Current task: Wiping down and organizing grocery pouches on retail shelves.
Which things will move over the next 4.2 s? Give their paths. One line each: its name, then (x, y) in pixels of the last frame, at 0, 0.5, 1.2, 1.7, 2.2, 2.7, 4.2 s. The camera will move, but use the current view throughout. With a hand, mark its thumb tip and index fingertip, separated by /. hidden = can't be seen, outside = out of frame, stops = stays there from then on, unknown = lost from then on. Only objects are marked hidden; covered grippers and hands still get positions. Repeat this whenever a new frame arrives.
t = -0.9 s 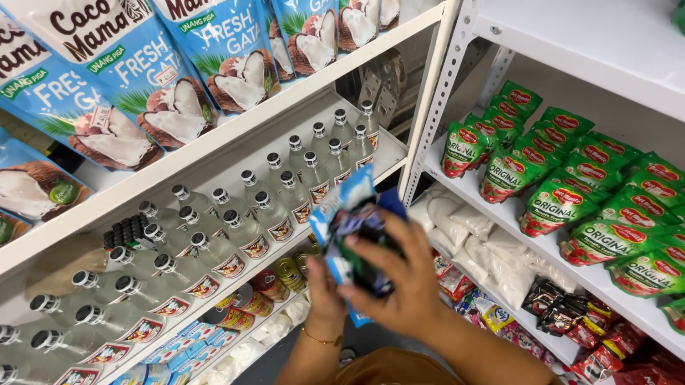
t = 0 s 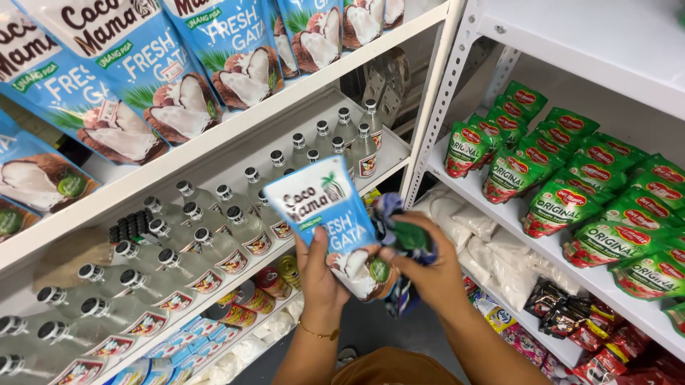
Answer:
blue and white Coco Mama pouch: (333, 228) (381, 244) (364, 240) (375, 236) (405, 219) (492, 163) outside
dark blue patterned cloth: (405, 248) (410, 199) (390, 212) (389, 215) (439, 210) (607, 204) outside
left hand: (317, 233)/(309, 207) (363, 249)/(383, 226) (343, 252)/(361, 236) (351, 246)/(368, 249) (369, 237)/(402, 205) (478, 183)/(466, 147) outside
right hand: (376, 254)/(392, 216) (386, 210)/(395, 179) (362, 239)/(371, 205) (362, 239)/(370, 207) (407, 226)/(421, 196) (571, 200)/(592, 126) outside

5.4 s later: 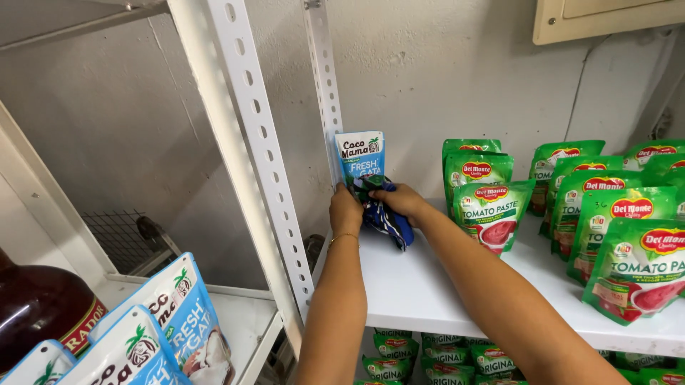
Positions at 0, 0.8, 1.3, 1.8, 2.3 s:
blue and white Coco Mama pouch: (363, 168) (362, 168) (360, 171) (360, 186) (360, 215)
dark blue patterned cloth: (383, 212) (380, 216) (375, 220) (366, 194) (201, 348)
left hand: (354, 202)/(345, 189) (353, 205)/(347, 200) (346, 217)/(332, 206) (337, 302)/(326, 275) outside
right hand: (370, 198)/(378, 194) (368, 202)/(375, 204) (369, 202)/(382, 194) (370, 174)/(387, 148) (190, 334)/(189, 324)

